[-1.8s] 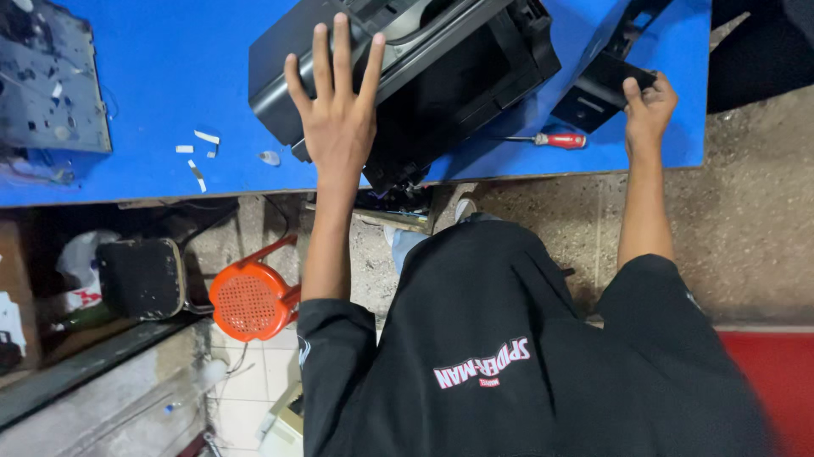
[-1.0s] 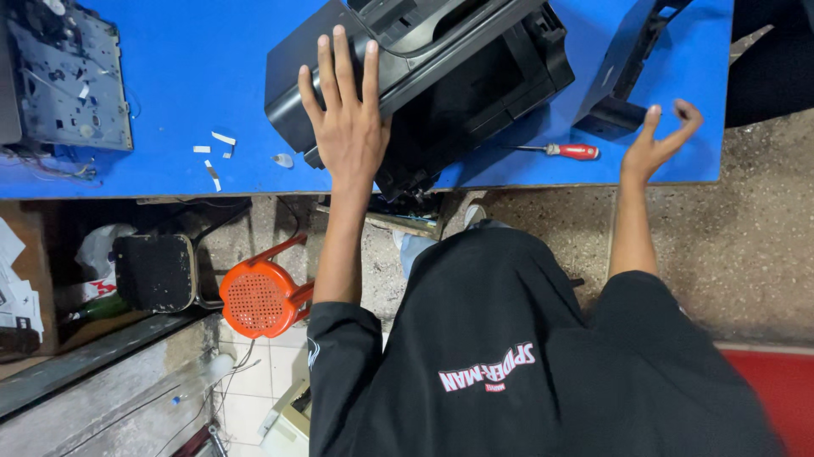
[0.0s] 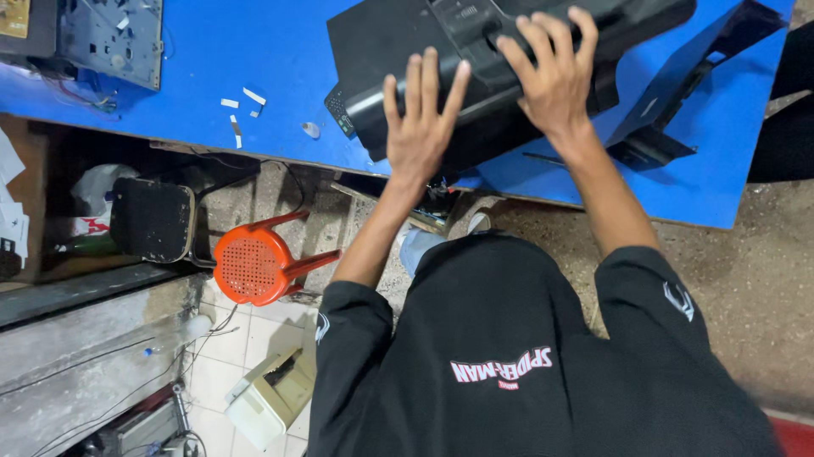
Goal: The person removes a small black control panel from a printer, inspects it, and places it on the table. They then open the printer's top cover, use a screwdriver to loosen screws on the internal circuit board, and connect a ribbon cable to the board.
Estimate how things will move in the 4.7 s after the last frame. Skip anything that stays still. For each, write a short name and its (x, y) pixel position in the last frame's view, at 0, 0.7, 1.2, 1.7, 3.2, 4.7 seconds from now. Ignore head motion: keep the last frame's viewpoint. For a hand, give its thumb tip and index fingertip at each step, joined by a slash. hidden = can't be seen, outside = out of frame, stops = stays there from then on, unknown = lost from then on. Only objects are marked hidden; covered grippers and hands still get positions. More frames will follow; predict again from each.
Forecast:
black multifunction printer: (490, 70) (482, 86) (483, 81) (508, 74) (517, 110) (525, 111)
left hand: (444, 102)/(461, 62) (460, 179)/(462, 157) (375, 96)/(339, 75) (403, 57)/(405, 31) (453, 86)/(467, 85) (433, 122)/(443, 121)
right hand: (522, 80)/(510, 45) (518, 135)/(507, 124) (499, 184)/(549, 134) (531, 132)/(598, 122) (567, 118)/(562, 119) (621, 163)/(606, 114)

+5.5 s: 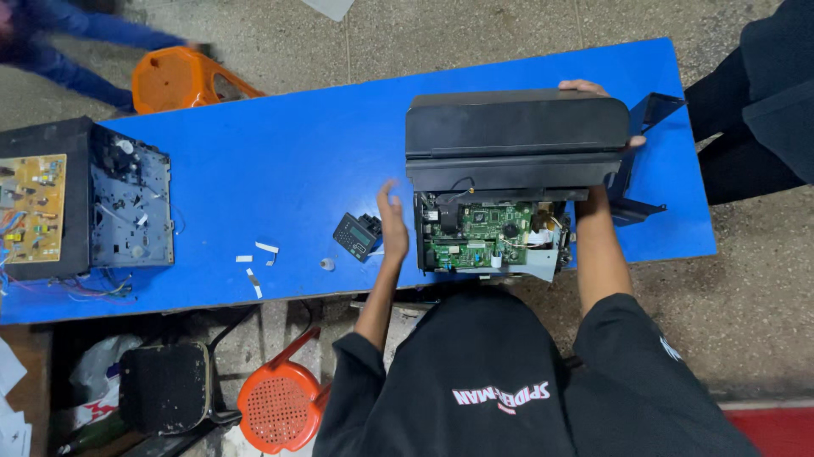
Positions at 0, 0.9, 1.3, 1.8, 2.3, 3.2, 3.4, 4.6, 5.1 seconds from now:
black multifunction printer: (509, 180) (502, 151) (495, 158) (489, 176) (495, 175) (467, 165) stops
left hand: (398, 194)/(395, 176) (415, 142)/(395, 79) (406, 157)/(392, 97) (402, 168)/(392, 119) (406, 165)/(394, 120) (397, 187)/(390, 184) (395, 195)/(387, 194) (405, 206)/(393, 173) (410, 202)/(374, 167)
right hand: (648, 144)/(580, 87) (576, 98)/(558, 90) (570, 116)/(543, 114) (559, 121)/(540, 124) (549, 141)/(540, 143) (413, 176)/(396, 156) (415, 164)/(399, 151) (415, 203)/(401, 175) (414, 206)/(403, 173)

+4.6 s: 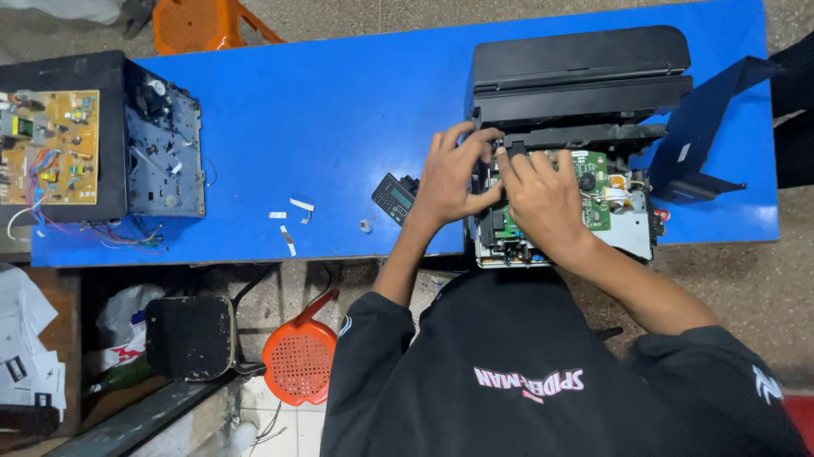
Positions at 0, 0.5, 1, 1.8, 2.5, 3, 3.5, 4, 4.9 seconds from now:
left hand: (496, 184)/(491, 147) (501, 180)/(476, 140) (508, 178)/(467, 154) (498, 180)/(469, 151) (487, 169)/(481, 141) (494, 165)/(480, 133) (494, 169)/(475, 140) (508, 171)/(506, 160) (506, 169)/(502, 162)
right hand: (509, 182)/(500, 151) (506, 185)/(501, 148) (499, 184)/(501, 145) (499, 178)/(496, 141) (501, 176)/(502, 151) (507, 168)/(507, 149) (511, 177)/(510, 159) (526, 167)/(525, 145) (545, 163)/(541, 151)

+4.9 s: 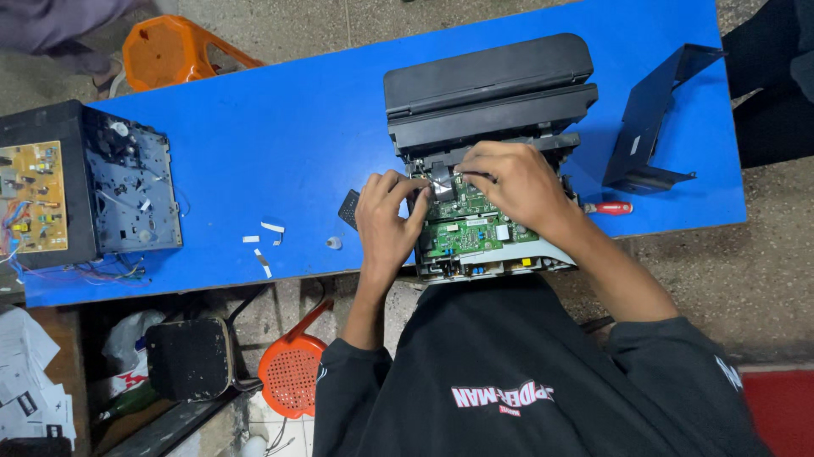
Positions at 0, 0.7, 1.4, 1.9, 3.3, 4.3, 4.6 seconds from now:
left hand: (428, 190)/(423, 184) (446, 194)/(441, 184) (444, 196)/(439, 186) (443, 196)/(436, 187) (412, 184)/(405, 184) (414, 187)/(407, 186) (428, 210)/(423, 202)
right hand: (467, 180)/(461, 168) (461, 189)/(457, 175) (461, 185)/(446, 170) (477, 193)/(460, 177) (434, 200)/(439, 189) (454, 196)/(461, 186) (454, 209)/(458, 196)

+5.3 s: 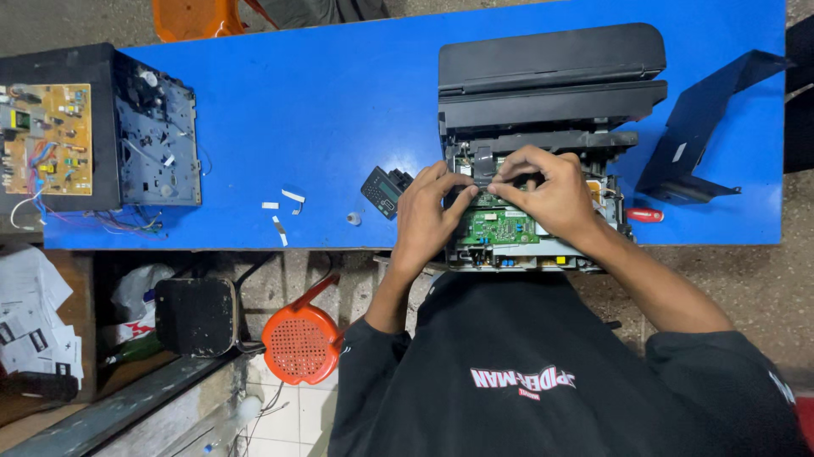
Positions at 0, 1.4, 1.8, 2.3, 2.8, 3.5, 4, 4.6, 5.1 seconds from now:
right hand: (493, 187)/(506, 173) (495, 188)/(511, 161) (495, 184)/(514, 158) (494, 184)/(511, 159) (493, 185)/(511, 158) (493, 188)/(514, 159) (487, 195)/(507, 170) (491, 193)/(509, 160) (492, 196)/(508, 173)

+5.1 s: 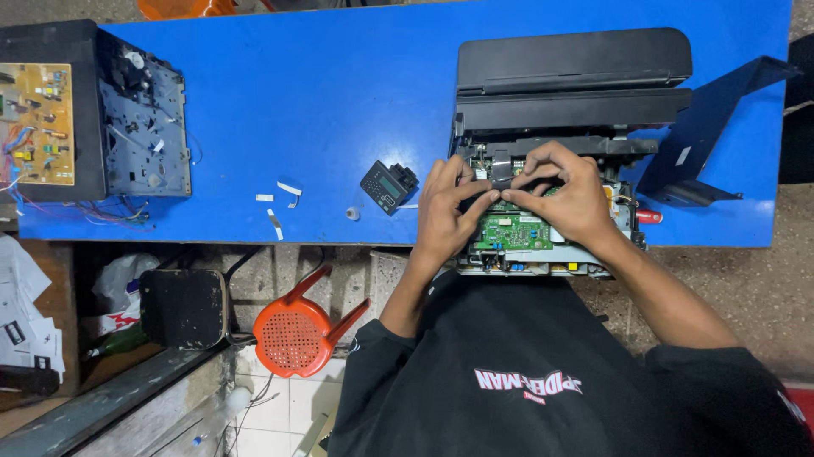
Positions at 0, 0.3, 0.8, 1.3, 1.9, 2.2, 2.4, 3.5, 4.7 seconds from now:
left hand: (498, 196)/(489, 184) (497, 198)/(490, 185) (499, 196)/(492, 183) (499, 194)/(492, 181) (496, 190)/(490, 178) (499, 190)/(493, 179) (501, 193)/(494, 182) (415, 222)/(409, 208) (370, 204)/(367, 201)
right hand: (507, 194)/(526, 171) (508, 195)/(525, 176) (507, 194)/(524, 178) (506, 193)/(523, 179) (509, 186)/(527, 167) (508, 188)/(525, 166) (507, 190)/(524, 172) (627, 211)/(629, 191) (570, 234)/(584, 230)

